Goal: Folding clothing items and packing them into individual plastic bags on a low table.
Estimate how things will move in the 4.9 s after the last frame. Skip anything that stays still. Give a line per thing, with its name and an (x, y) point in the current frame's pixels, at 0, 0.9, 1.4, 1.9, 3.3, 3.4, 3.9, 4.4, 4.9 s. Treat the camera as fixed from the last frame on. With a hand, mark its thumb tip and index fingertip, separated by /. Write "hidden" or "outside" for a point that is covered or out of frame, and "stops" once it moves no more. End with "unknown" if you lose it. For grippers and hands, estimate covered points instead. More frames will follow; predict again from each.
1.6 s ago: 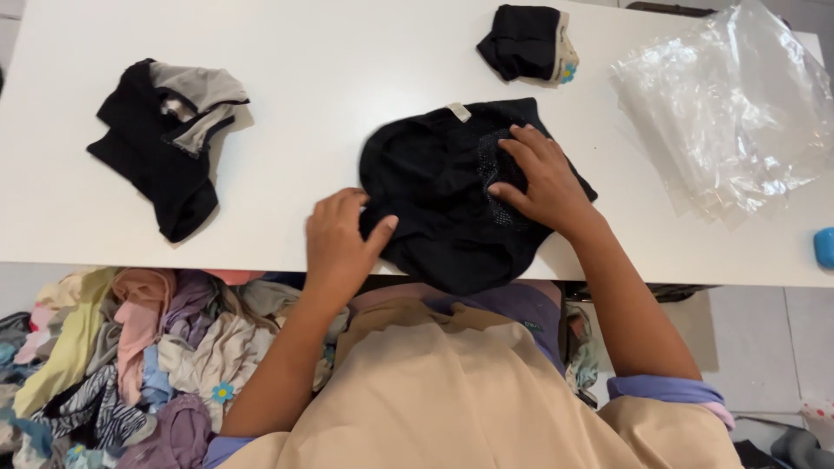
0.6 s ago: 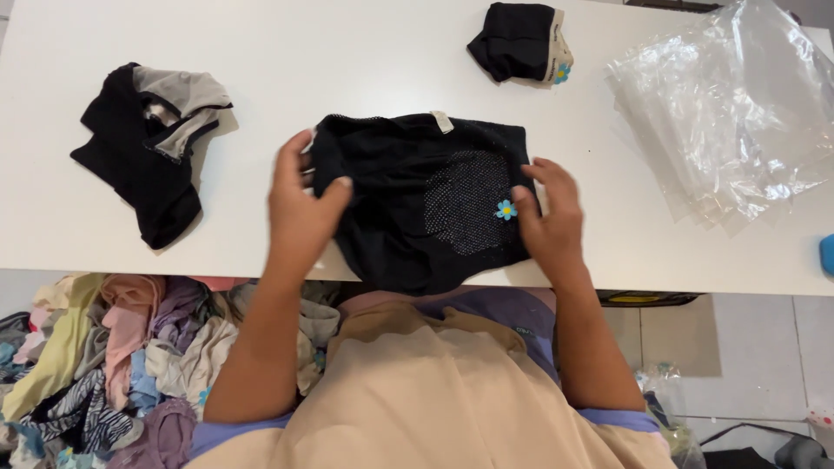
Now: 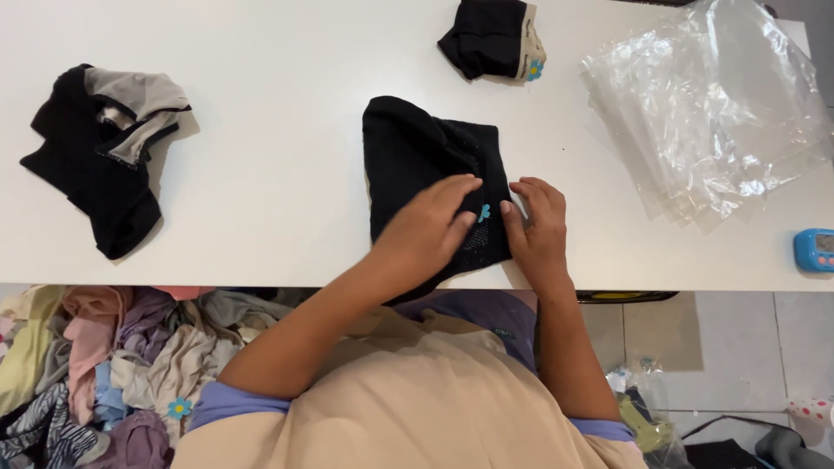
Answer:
black underwear with dotted panel: (430, 169) (443, 189) (439, 174) (449, 154) (453, 160) (452, 164) (455, 169) (504, 46) (454, 164)
left hand: (466, 214)/(473, 176) (407, 306)/(427, 248) (400, 158)/(388, 185) (400, 108)/(386, 113) (432, 204)/(434, 140) (433, 203)/(434, 139) (436, 204)/(433, 139) (445, 169)/(415, 98) (428, 205)/(447, 185)
right hand: (504, 202)/(511, 185) (465, 297)/(471, 222) (506, 223)/(488, 201) (504, 141)/(509, 129) (435, 218)/(444, 161) (463, 200)/(475, 147) (489, 174)/(520, 167) (520, 91)/(538, 50) (468, 214)/(461, 191)

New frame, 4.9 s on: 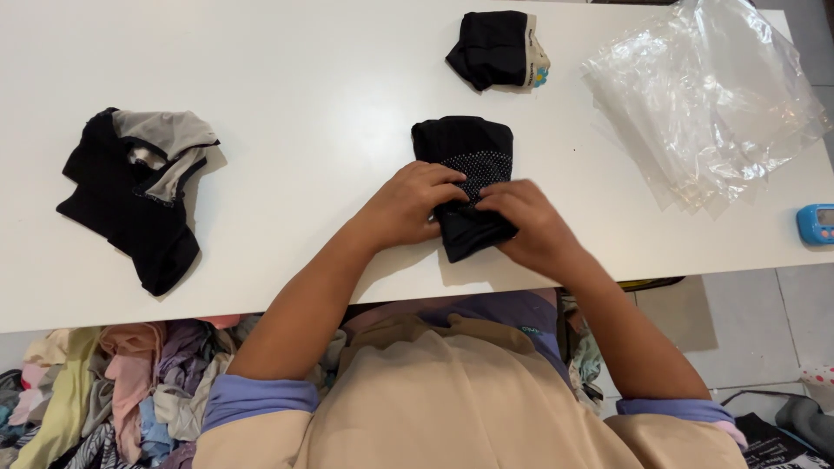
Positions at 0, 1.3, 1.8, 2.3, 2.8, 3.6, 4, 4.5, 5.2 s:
black underwear with dotted panel: (469, 180) (468, 153) (460, 151) (462, 167) (436, 148) (370, 63) stops
black and grey lace underwear: (137, 191) (137, 191) (137, 191) (137, 191) (137, 191) (137, 191) (196, 171) (421, 178) (472, 204)
left hand: (444, 221)/(462, 199) (439, 165)/(456, 137) (453, 185)/(450, 144) (437, 154)/(425, 142) (403, 140)/(391, 125) (404, 170)/(396, 151) (409, 167)/(401, 128) (429, 201)/(438, 153) (430, 197)/(442, 168)
right hand: (486, 227)/(479, 206) (481, 119)/(505, 107) (476, 185)/(470, 142) (481, 133)/(481, 124) (434, 194)/(425, 166) (319, 121)/(294, 114) (298, 140)/(270, 120) (527, 208)/(516, 179) (512, 198)/(500, 171)

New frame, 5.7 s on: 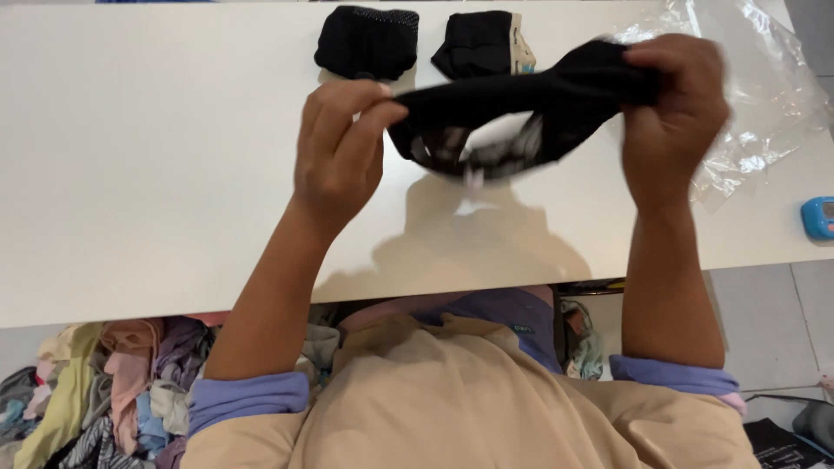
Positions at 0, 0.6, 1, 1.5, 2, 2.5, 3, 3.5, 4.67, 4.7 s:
black and grey lace underwear: (515, 111) (481, 222) (461, 225) (464, 216) (474, 190) (457, 193) (462, 117) (455, 188) (444, 210) (443, 211)
left hand: (389, 109)/(400, 113) (408, 227)/(407, 220) (404, 176)/(396, 176) (383, 143)/(390, 153) (377, 169)/(393, 150) (330, 139)/(338, 121) (343, 136)/(354, 125) (365, 256)/(377, 241) (370, 235)/(366, 225) (372, 233)/(365, 225)
right hand: (623, 89)/(628, 66) (566, 230)/(566, 214) (527, 210)/(534, 203) (577, 200)/(570, 185) (628, 155)/(639, 136) (605, 194)/(608, 185) (627, 123)/(611, 125) (551, 239)/(547, 231) (450, 130)/(440, 115) (451, 130)/(441, 118)

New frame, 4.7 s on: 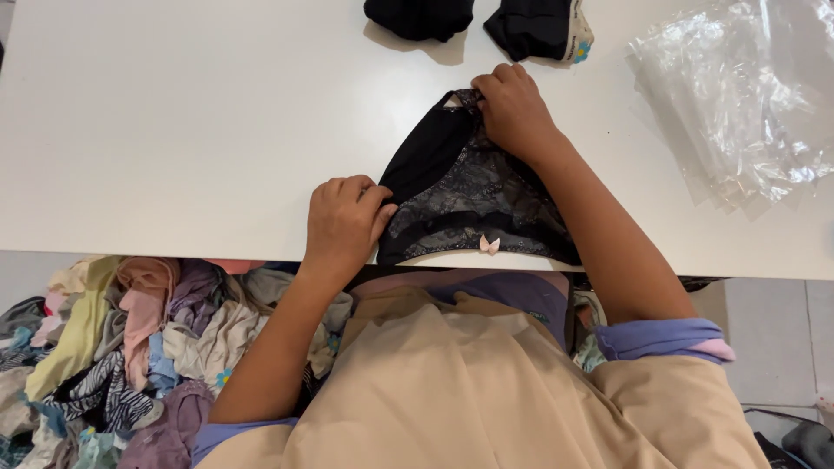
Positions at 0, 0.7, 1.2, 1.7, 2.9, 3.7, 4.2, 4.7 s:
black and grey lace underwear: (469, 189) (470, 203) (448, 204) (449, 205) (479, 205) (446, 185) (443, 189) (439, 201)
left hand: (392, 205)/(386, 195) (349, 188)/(354, 168) (318, 180)/(325, 164) (353, 207)/(331, 209) (467, 230)/(448, 192) (413, 224)/(404, 212) (409, 233)/(429, 209) (423, 205)/(410, 205)
right hand: (485, 102)/(476, 87) (472, 230)/(467, 215) (454, 220)/(448, 216) (416, 253)/(418, 221) (551, 219)/(563, 223) (411, 202)/(418, 191) (438, 227)/(448, 192) (447, 238)/(454, 199)

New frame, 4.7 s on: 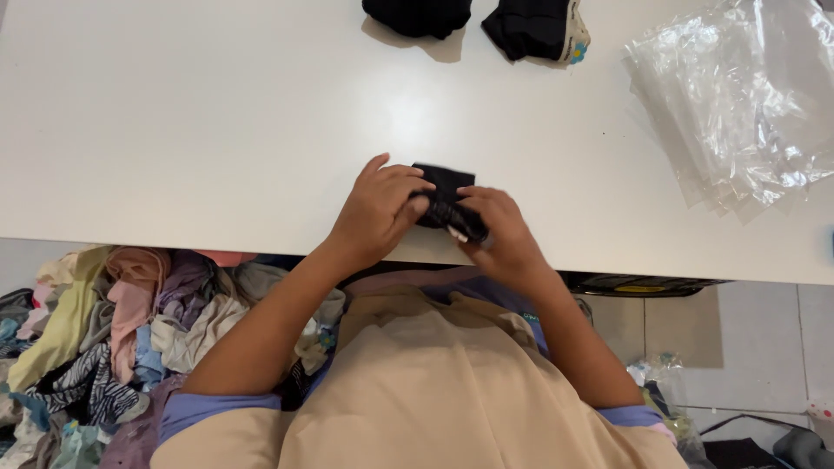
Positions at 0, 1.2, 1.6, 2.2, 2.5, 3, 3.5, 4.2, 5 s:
black and grey lace underwear: (446, 199) (391, 150) (329, 82) (321, 65) stops
clear plastic bag: hidden hidden (815, 98) (822, 91) (734, 87) (547, 157) (535, 157) (518, 153) (488, 140)
left hand: (430, 203)/(417, 203) (368, 114)/(346, 134) (295, 46)/(275, 52) (513, 166)/(500, 131) (509, 139)/(506, 123) (475, 121)/(479, 102) (438, 85)/(422, 71) (423, 97)/(412, 69) (396, 67)/(406, 44)
right hand: (452, 236)/(460, 198) (493, 208)/(516, 177) (759, 163)/(771, 148) outside (621, 158)/(626, 138) (552, 163)/(569, 130) (547, 183)/(571, 155) (531, 207)/(568, 171) (500, 243)/(517, 202)

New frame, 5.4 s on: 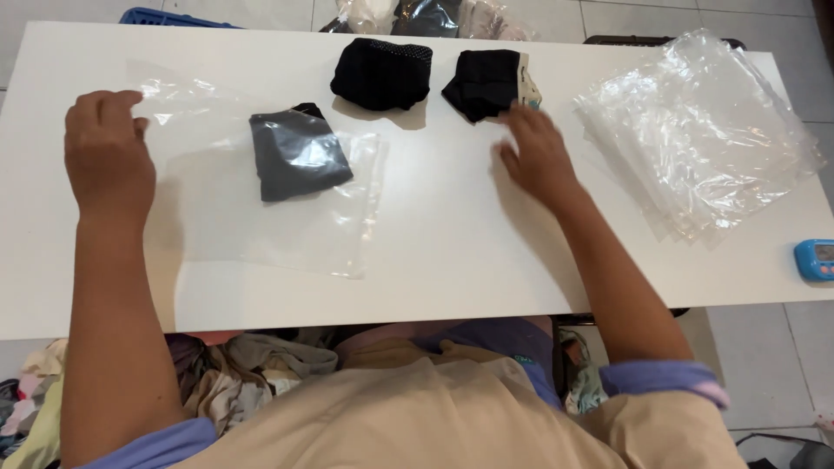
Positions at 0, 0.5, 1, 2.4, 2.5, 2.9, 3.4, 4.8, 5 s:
black underwear with cream waistband: (490, 85) (467, 153) (478, 195) (470, 247) (473, 241) (460, 250) (436, 256) (463, 236) (469, 230)
clear plastic bag: (254, 169) (228, 192) stops
left hand: (133, 124)/(137, 103) (383, 241)/(376, 220) (379, 241)/(375, 228) (423, 302)/(412, 276) (453, 286)/(432, 253) (407, 278)/(408, 267) (357, 329)/(349, 326) (412, 263)/(417, 233) (452, 252)/(454, 220)
right hand: (499, 153)/(502, 127) (476, 223)/(467, 197) (513, 186)/(525, 160) (542, 263)/(537, 256) (542, 264)/(534, 255) (479, 259)/(481, 230) (446, 243)/(456, 218) (519, 246)/(496, 229) (546, 240)/(528, 223)

